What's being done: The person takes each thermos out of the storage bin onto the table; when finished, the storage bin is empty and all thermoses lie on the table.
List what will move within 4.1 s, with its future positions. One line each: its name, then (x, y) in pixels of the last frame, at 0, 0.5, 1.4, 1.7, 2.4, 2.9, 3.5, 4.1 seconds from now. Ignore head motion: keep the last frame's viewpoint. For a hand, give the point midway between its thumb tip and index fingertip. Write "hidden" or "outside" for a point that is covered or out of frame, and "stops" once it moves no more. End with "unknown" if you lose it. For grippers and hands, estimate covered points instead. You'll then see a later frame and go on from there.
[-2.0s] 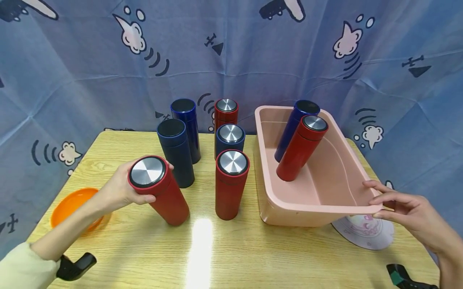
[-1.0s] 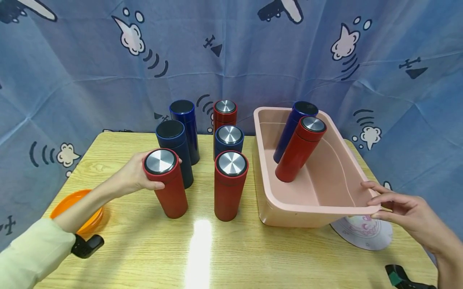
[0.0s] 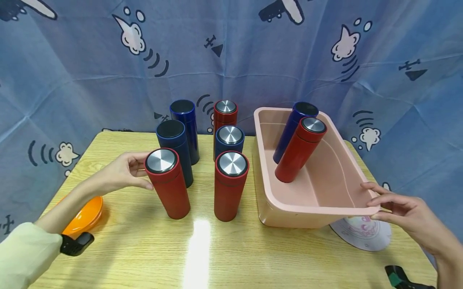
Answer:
glossy red thermos with silver lid: (300, 151) (300, 151) (300, 151) (300, 151) (300, 151) (300, 151) (311, 163) (345, 143)
left hand: (168, 171) (137, 170) (380, 153) (370, 102) (334, 107) (329, 124) (336, 140) (366, 103)

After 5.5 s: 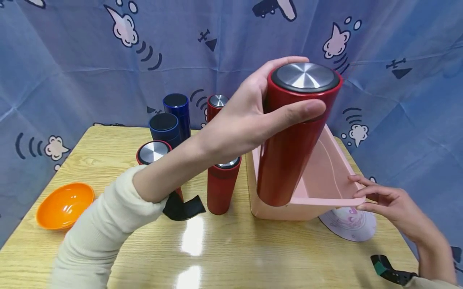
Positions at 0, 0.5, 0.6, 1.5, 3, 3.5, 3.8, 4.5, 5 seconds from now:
glossy red thermos with silver lid: hidden hidden hidden (206, 202) (215, 209) stops

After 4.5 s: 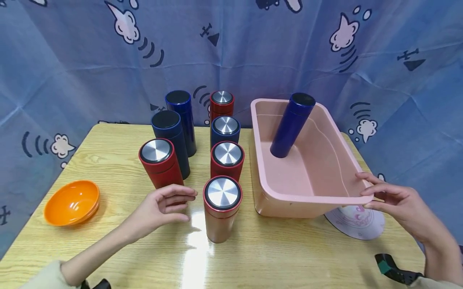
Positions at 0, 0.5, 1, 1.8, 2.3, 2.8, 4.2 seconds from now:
glossy blue thermos with black lid: (292, 126) (292, 126) (292, 126) (292, 126) (292, 126) (292, 128) (322, 120)
left hand: (200, 205) (243, 252) (367, 253) (388, 62) (317, 79) (312, 103) (345, 100)

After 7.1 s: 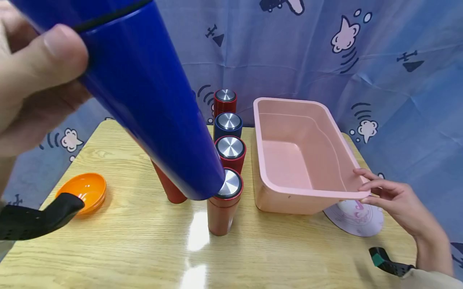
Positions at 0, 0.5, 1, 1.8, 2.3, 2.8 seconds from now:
glossy blue thermos with black lid: hidden hidden hidden (150, 199) (163, 200) (165, 198)

